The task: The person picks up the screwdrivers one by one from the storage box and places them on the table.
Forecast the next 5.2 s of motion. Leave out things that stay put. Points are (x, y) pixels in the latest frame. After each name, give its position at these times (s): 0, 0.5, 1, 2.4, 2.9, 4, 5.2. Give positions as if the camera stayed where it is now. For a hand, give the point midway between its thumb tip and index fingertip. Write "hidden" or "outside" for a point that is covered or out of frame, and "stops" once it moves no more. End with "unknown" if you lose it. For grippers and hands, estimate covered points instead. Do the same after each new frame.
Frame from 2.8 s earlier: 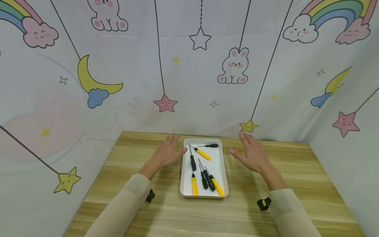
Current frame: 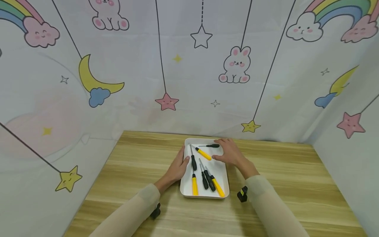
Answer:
small black-handled screwdriver: (210, 145) (210, 145) (210, 145) (212, 149) (213, 146) (227, 147) (237, 159)
right hand: (210, 148) (209, 148) (210, 147) (213, 151) (214, 149) (226, 150) (235, 165)

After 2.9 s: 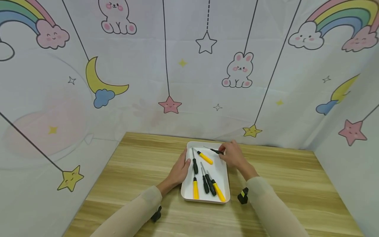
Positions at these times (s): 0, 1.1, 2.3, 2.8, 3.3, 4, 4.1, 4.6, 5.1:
small black-handled screwdriver: (214, 150) (228, 151) (238, 164) (237, 172) (237, 173) stops
right hand: (215, 153) (227, 154) (236, 169) (235, 176) (235, 181) (234, 182) (233, 181) (234, 181) (236, 174)

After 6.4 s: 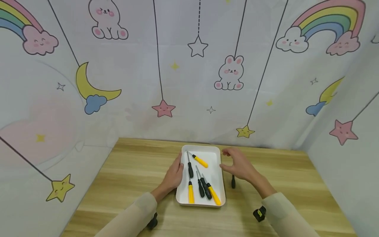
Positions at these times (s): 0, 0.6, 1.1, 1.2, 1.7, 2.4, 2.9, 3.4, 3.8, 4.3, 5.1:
right hand: (217, 157) (213, 153) (210, 150) (209, 150) (207, 151) (204, 152) (203, 154) (200, 157) (199, 160) stops

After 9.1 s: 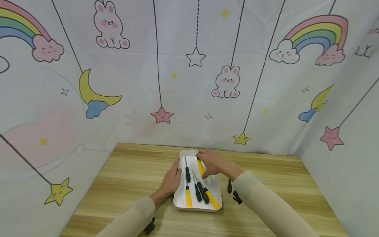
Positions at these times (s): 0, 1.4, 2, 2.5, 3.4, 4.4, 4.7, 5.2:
yellow-handled screwdriver: (200, 165) (205, 159) (209, 157) (213, 157) (220, 159) (226, 162) (228, 163) (230, 164)
right hand: (195, 166) (200, 160) (203, 158) (207, 159) (214, 160) (221, 163) (222, 163) (225, 164)

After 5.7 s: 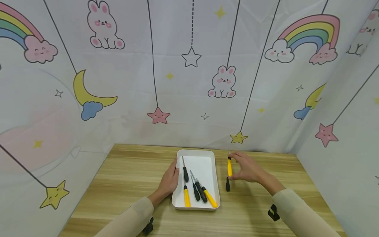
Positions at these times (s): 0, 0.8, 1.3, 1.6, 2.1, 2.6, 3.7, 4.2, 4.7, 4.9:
yellow-handled screwdriver: (230, 165) (232, 171) (233, 175) (233, 177) (232, 179) stops
right hand: (225, 166) (227, 172) (228, 175) (227, 177) (227, 179) (227, 180) (227, 180) (228, 179) (226, 177) (225, 176)

